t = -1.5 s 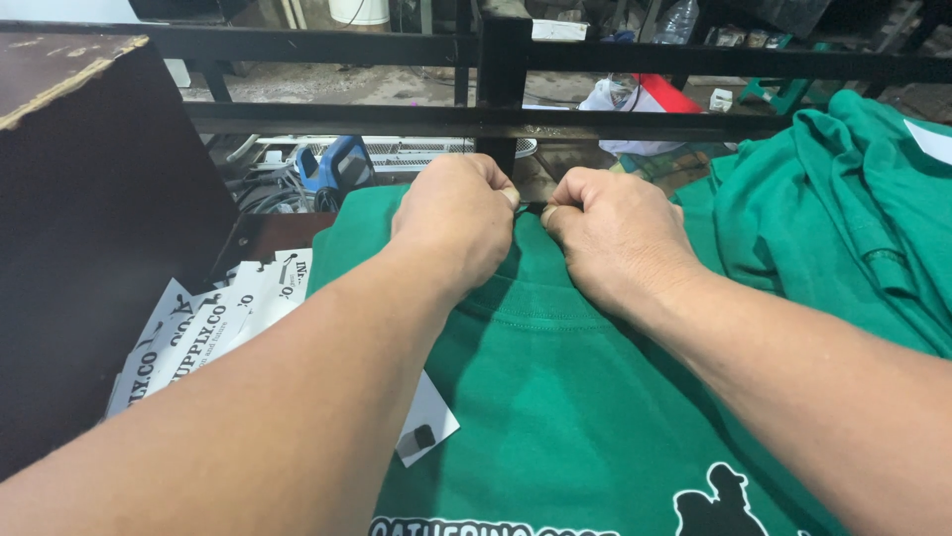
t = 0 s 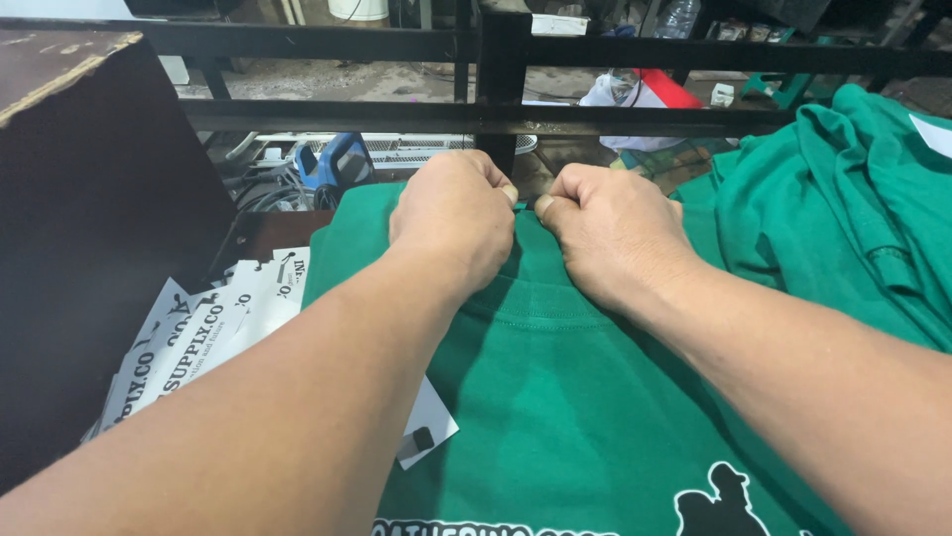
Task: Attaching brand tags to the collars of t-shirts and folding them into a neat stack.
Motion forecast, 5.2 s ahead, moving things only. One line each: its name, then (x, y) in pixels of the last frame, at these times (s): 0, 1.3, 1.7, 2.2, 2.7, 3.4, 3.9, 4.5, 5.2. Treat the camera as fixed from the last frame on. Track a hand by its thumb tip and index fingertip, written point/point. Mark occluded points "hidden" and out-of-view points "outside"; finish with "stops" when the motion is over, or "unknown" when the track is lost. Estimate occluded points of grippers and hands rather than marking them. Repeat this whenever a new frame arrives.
right hand: (547, 202)/(544, 230) (549, 204)/(544, 232) (550, 204)/(544, 232) (551, 202)/(543, 230) (548, 206)/(539, 224) (536, 204)/(537, 212) (541, 210)/(549, 222) (546, 218)/(565, 224) (553, 216)/(559, 237)

